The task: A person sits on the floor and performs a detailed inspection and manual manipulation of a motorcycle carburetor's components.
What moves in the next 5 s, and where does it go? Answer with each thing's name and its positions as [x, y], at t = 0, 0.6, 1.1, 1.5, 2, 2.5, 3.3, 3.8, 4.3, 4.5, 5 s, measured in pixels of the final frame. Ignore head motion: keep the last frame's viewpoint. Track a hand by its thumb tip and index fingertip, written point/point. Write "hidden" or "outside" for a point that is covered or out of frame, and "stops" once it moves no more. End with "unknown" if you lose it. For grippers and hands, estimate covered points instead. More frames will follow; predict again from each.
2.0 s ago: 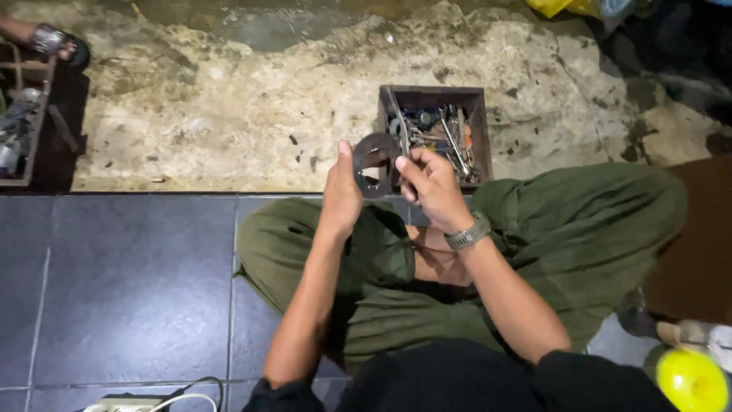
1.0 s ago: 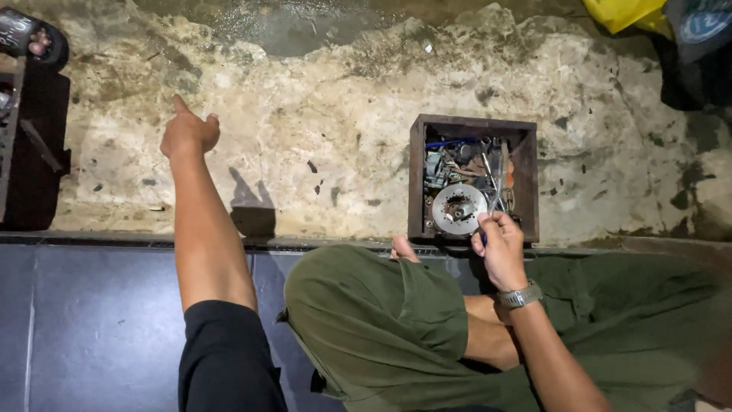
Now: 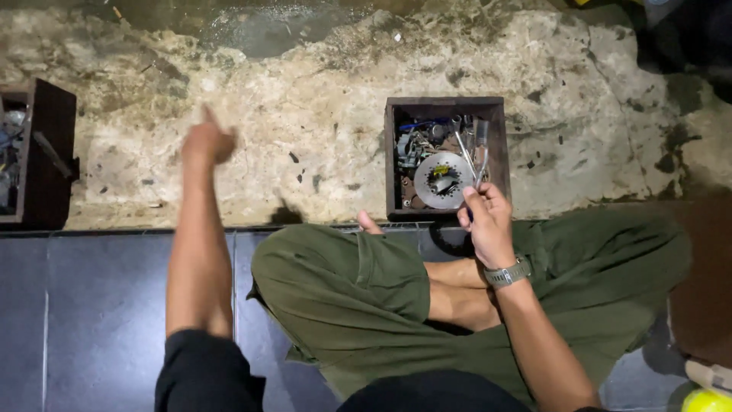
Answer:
gray metal ring disc: [443, 180] [461, 195] [442, 178] [436, 175] [436, 175] [434, 175] [432, 175] [443, 181] stops
toothbrush with blue handle: [480, 174] [492, 173] [460, 172] [449, 181] [447, 182] [446, 183] [450, 178] [467, 169] [481, 164] stops
left hand: [239, 134]/[205, 109] [458, 204]/[455, 183] [430, 183]/[434, 162] [420, 179]/[425, 160] [418, 179]/[425, 165] [419, 180]/[420, 163] [416, 178]/[420, 161] [426, 184]/[433, 168] [424, 186]/[430, 173] [417, 178]/[415, 163] [420, 184]/[420, 165]
right hand: [470, 188]/[470, 192] [487, 188]/[485, 187] [473, 192]/[470, 180] [464, 197]/[460, 186] [464, 198]/[460, 189] [462, 198]/[458, 188] [462, 194]/[459, 184] [464, 195]/[461, 198] [473, 187]/[473, 193] stops

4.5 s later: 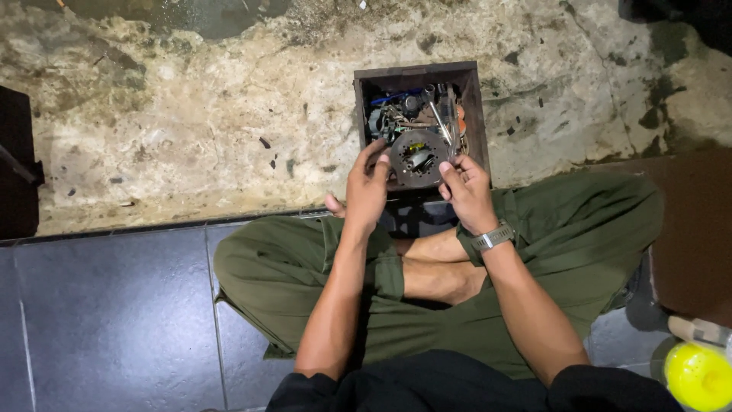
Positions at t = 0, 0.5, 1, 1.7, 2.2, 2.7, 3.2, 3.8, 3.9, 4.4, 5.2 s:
gray metal ring disc: [419, 158] [418, 157] [419, 158] [415, 152] [411, 146] [412, 148] [407, 145] stops
toothbrush with blue handle: [453, 140] [450, 139] [453, 136] [438, 150] [428, 159] [433, 145] [418, 155] [429, 145] [412, 154] [413, 152] [420, 147]
left hand: [384, 159]/[383, 142] [390, 164]/[389, 144] [189, 113]/[149, 123] [397, 165]/[390, 144] [393, 161]/[385, 135] [392, 162]/[385, 137] [385, 161]/[379, 138] stops
right hand: [444, 162]/[442, 169] [445, 160]/[443, 164] [448, 161]/[444, 163] [444, 170]/[448, 148] [433, 170]/[432, 160] [444, 162]/[444, 156] [430, 171]/[429, 167] [439, 164]/[437, 160] [427, 171]/[425, 168] [426, 171]/[424, 165] [433, 166]/[430, 161]

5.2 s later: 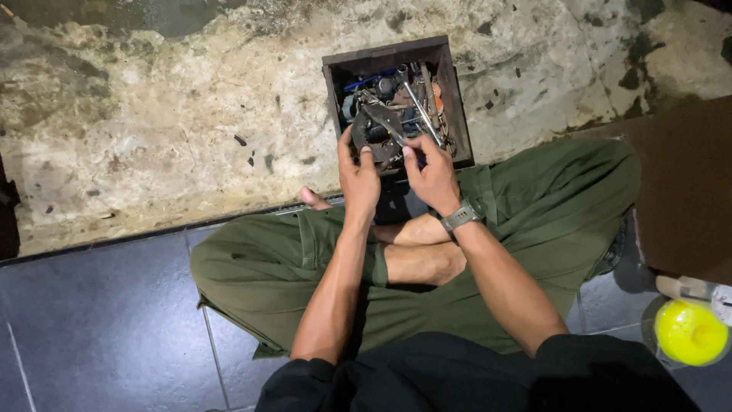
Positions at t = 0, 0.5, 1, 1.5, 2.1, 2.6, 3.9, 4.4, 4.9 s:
gray metal ring disc: [376, 133] [377, 133] [377, 132] [377, 131] [355, 121] [393, 133] [428, 133] stops
toothbrush with blue handle: [393, 133] [396, 130] [395, 125] [396, 125] [431, 106] [433, 109] [435, 103] [400, 93] [354, 90]
left hand: [361, 148]/[349, 124] [358, 149]/[348, 126] [360, 147]/[350, 121] [360, 146]/[349, 120] [338, 142]/[320, 117] [369, 152]/[360, 129] [328, 142]/[323, 134] [332, 143]/[327, 134] [335, 137]/[332, 129]
right hand: [408, 152]/[406, 146] [410, 150]/[406, 144] [410, 148]/[408, 143] [410, 149]/[409, 143] [441, 132]/[439, 126] [436, 131]/[436, 131] [443, 119]/[444, 126] [402, 113]/[410, 120] [356, 128]/[367, 115]

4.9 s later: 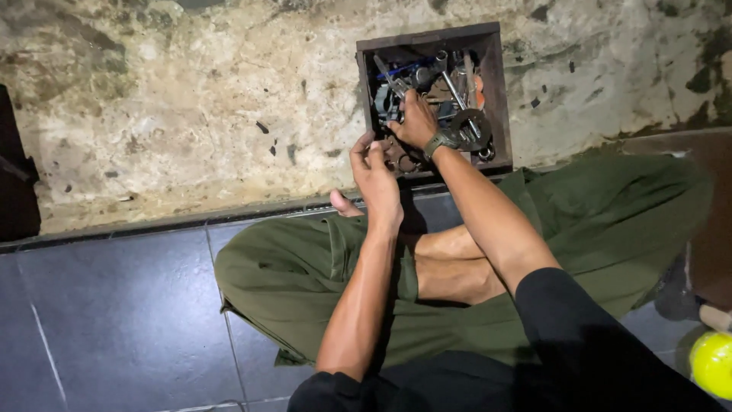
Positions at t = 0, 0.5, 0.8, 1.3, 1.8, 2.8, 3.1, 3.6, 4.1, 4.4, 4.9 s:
toothbrush with blue handle: [392, 80] [422, 62] [452, 53] [500, 112] [478, 137] [465, 144] [469, 141] [451, 159] [471, 143] [472, 148] [466, 151]
gray metal carburetor body: [388, 103] [413, 101] [439, 126] [463, 204] [440, 180] [441, 176] [435, 171] [439, 171] [452, 174] [464, 183] [460, 188]
left hand: [376, 142]/[372, 132] [382, 150]/[381, 137] [392, 157]/[381, 137] [455, 167]/[410, 136] [385, 146]/[418, 140] [388, 143]/[414, 143] [390, 142]/[408, 135] [400, 149]/[398, 140] [404, 145]/[398, 137] [408, 144]/[403, 135] [416, 143]/[407, 131]
right hand: [391, 122]/[404, 108] [405, 116]/[428, 92] [421, 121]/[452, 97] [457, 161]/[493, 146] [496, 152]/[492, 145] [479, 149]/[482, 140] [485, 148]/[490, 141] [467, 163]/[474, 156] [487, 146]/[496, 141] [484, 149]/[491, 146] [475, 157]/[488, 147]

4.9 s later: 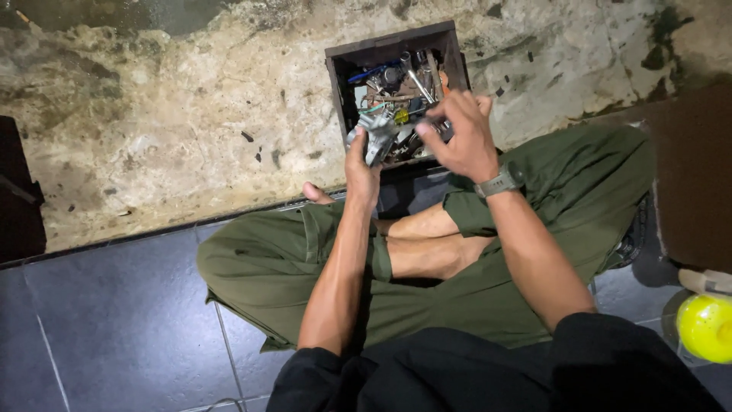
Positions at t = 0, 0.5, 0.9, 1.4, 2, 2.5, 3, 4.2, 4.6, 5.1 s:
toothbrush with blue handle: [409, 125] [412, 125] [415, 122] [410, 125] [412, 120] [412, 121] [415, 118] [414, 120] [419, 113] [412, 123]
left hand: [361, 120]/[363, 118] [365, 121]/[365, 114] [352, 127]/[369, 129] [343, 126]/[366, 128] [346, 120]/[366, 127] [350, 119]/[371, 129] [357, 120]/[375, 124] [360, 126]/[374, 127] [360, 124]/[374, 125] [366, 125]/[373, 114]
right hand: [417, 129]/[430, 119] [417, 127]/[431, 118] [423, 119]/[437, 110] [422, 124]/[419, 117] [423, 122]/[419, 112] [429, 118]/[414, 115] [440, 118]/[419, 111] [423, 122]/[416, 116] [431, 115]/[422, 110] [420, 126]/[412, 120]

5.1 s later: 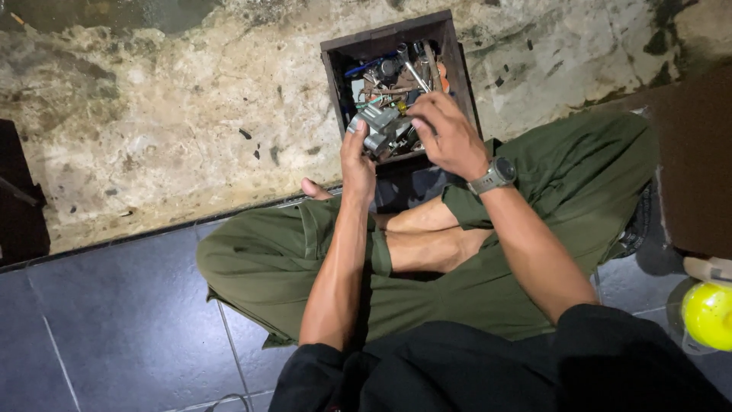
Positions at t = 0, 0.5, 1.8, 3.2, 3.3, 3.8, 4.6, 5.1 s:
left hand: [361, 121]/[368, 109] [365, 124]/[378, 117] [364, 122]/[377, 121] [364, 122]/[375, 120] [365, 122]/[375, 122] [361, 123]/[374, 120] [359, 124]/[372, 128] [361, 124]/[369, 126]

